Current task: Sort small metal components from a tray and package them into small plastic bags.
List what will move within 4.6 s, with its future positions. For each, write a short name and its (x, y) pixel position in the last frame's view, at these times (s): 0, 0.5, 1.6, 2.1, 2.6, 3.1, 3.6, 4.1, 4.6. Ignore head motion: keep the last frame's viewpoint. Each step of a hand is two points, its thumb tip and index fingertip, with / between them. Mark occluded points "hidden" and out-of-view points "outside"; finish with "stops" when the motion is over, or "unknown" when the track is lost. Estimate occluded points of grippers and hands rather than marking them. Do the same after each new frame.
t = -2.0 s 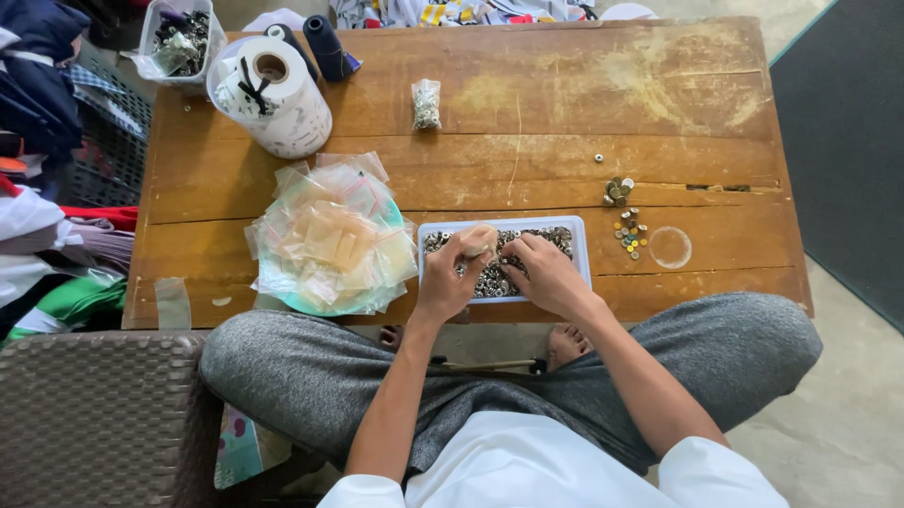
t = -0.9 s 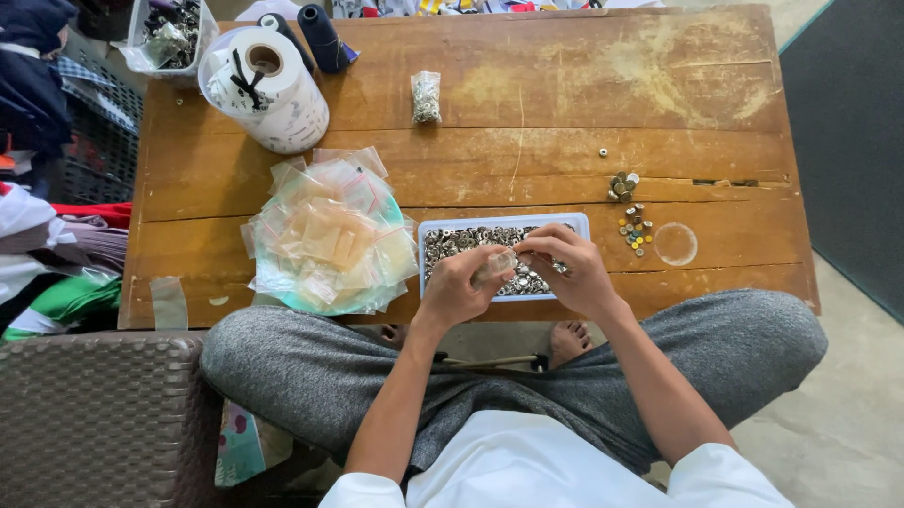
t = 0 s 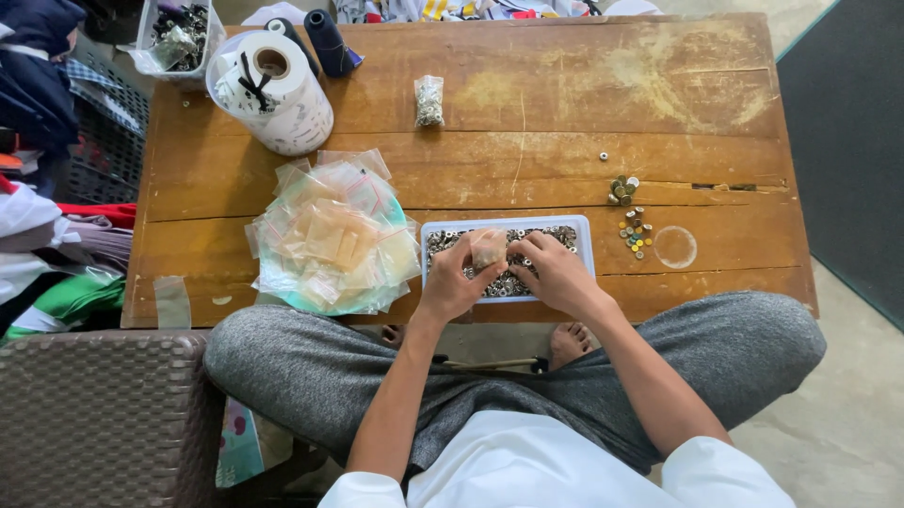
small clear plastic bag being filled with metal parts: (487, 248) (485, 248) (489, 268) (482, 251) (485, 246) (490, 260) (493, 261) (488, 251) (497, 253)
left hand: (504, 266)/(493, 238) (504, 260)/(494, 241) (517, 276)/(510, 259) (500, 257)/(500, 234) (495, 255)/(490, 245) (509, 262)/(506, 258) (506, 265)/(511, 254) (507, 265)/(499, 243) (513, 274)/(499, 253)
right hand: (517, 271)/(511, 252) (518, 271)/(516, 260) (512, 262)/(503, 257) (514, 273)/(510, 253) (514, 274)/(511, 264) (519, 251)/(515, 244) (522, 255)/(513, 240) (518, 271)/(513, 262) (517, 270)/(517, 262)

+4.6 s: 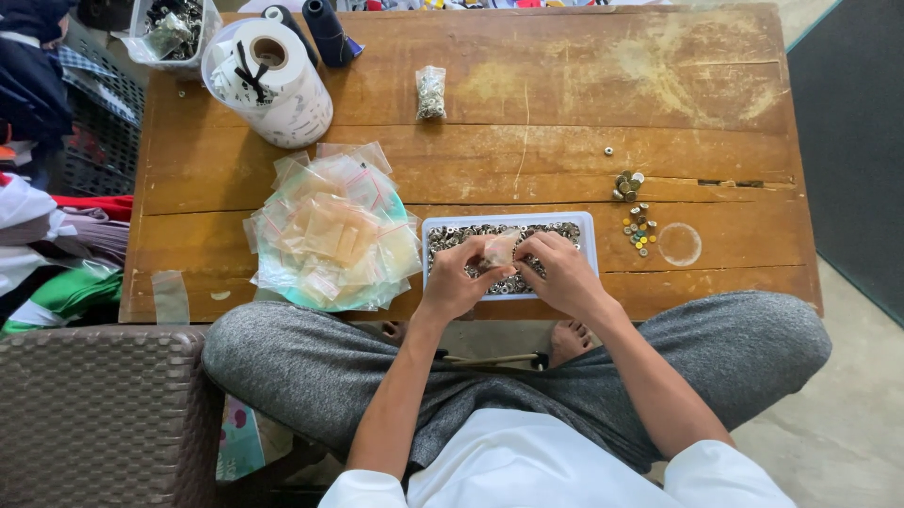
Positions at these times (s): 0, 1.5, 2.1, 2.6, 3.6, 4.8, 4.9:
left hand: (515, 271)/(501, 250) (514, 265)/(504, 257) (519, 270)/(511, 254) (520, 271)/(517, 252) (498, 259)/(489, 218) (503, 258)/(491, 226) (505, 258)/(494, 227)
right hand: (519, 266)/(518, 259) (527, 249)/(515, 245) (522, 255)/(519, 255) (516, 261)/(512, 259) (530, 252)/(522, 236) (516, 273)/(518, 270) (515, 270)/(517, 267)

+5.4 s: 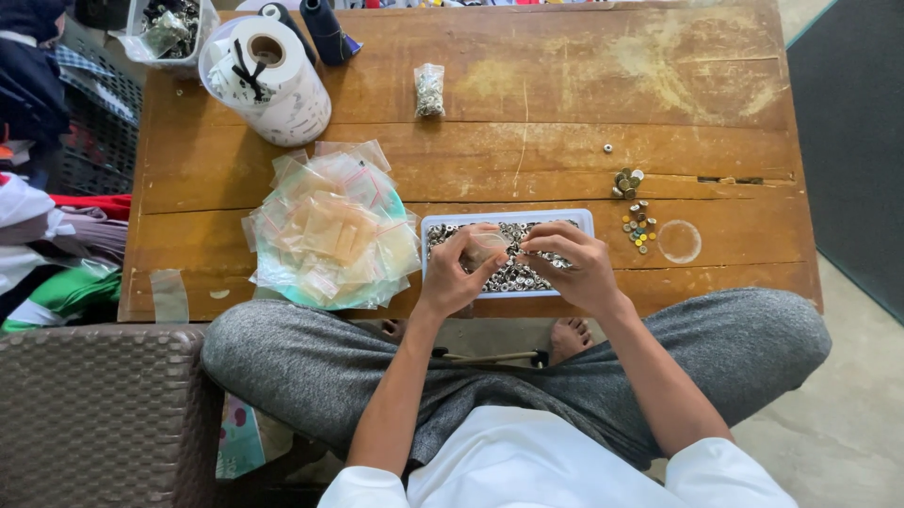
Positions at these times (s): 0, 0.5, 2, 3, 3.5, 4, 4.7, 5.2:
small clear plastic bag being filled with metal parts: (486, 248) (488, 253) (489, 236) (488, 242) (495, 259) (498, 262) (505, 257) (482, 242)
left hand: (506, 258)/(496, 235) (511, 262)/(504, 236) (506, 260)/(493, 239) (503, 257)/(491, 255) (520, 271)/(509, 250) (521, 274)/(514, 252) (519, 275)/(507, 260) (496, 251)/(484, 237)
right hand: (521, 255)/(521, 250) (522, 255)/(521, 255) (538, 241)/(527, 239) (531, 245)/(525, 238) (528, 246)/(528, 239) (519, 250)/(520, 250) (524, 253)/(517, 251) (520, 257)/(513, 225)

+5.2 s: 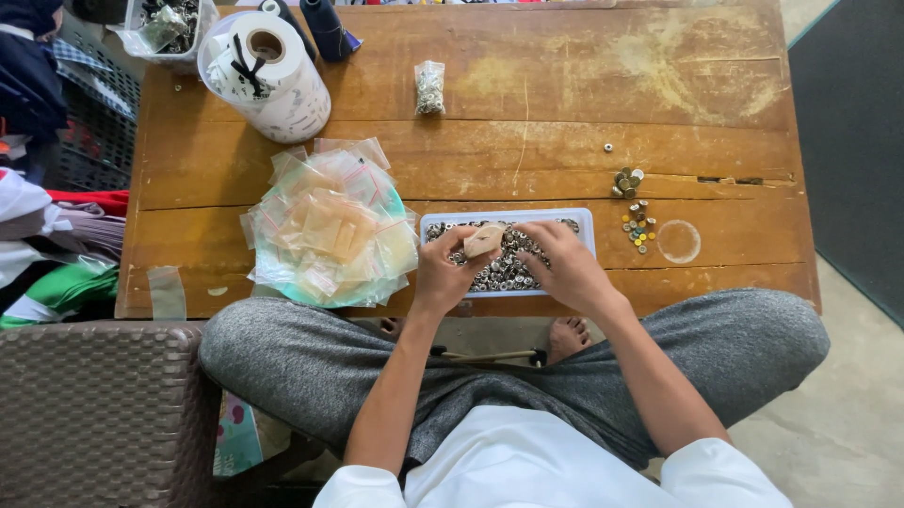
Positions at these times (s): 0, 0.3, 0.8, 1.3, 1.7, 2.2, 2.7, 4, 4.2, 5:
small clear plastic bag being filled with metal parts: (483, 241) (478, 232) (481, 250) (484, 251) (497, 262) (495, 263) (497, 248) (484, 242) (483, 244) (488, 248)
left hand: (498, 250)/(485, 236) (496, 249)/(485, 240) (505, 251)/(499, 239) (509, 263)/(497, 244) (519, 276)/(509, 258) (520, 277)/(511, 255) (512, 259)/(504, 246) (504, 258)/(488, 242) (507, 259)/(492, 237) (512, 261)/(499, 240)
right hand: (521, 256)/(514, 224) (515, 266)/(510, 258) (521, 261)/(512, 256) (522, 256)/(515, 254) (521, 254)/(516, 251) (513, 263)/(509, 255) (535, 238)/(528, 221) (525, 263)/(517, 257) (525, 262)/(517, 254) (527, 252)/(517, 245)

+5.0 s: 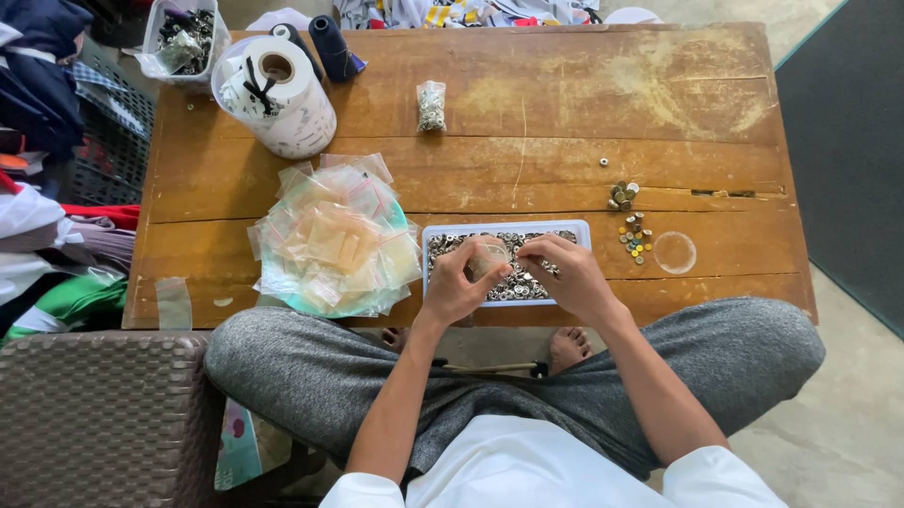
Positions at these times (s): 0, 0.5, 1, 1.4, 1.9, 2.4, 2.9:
left hand: (511, 270)/(498, 250) (524, 286)/(511, 267) (499, 262)/(497, 249) (501, 271)/(485, 249) (512, 275)/(500, 255) (520, 284)/(514, 261) (507, 269)/(488, 250)
right hand: (526, 262)/(516, 256) (515, 264)/(509, 260) (515, 275)/(510, 253) (520, 274)/(515, 266) (523, 258)/(516, 253) (511, 266)/(504, 261) (528, 255)/(526, 235)

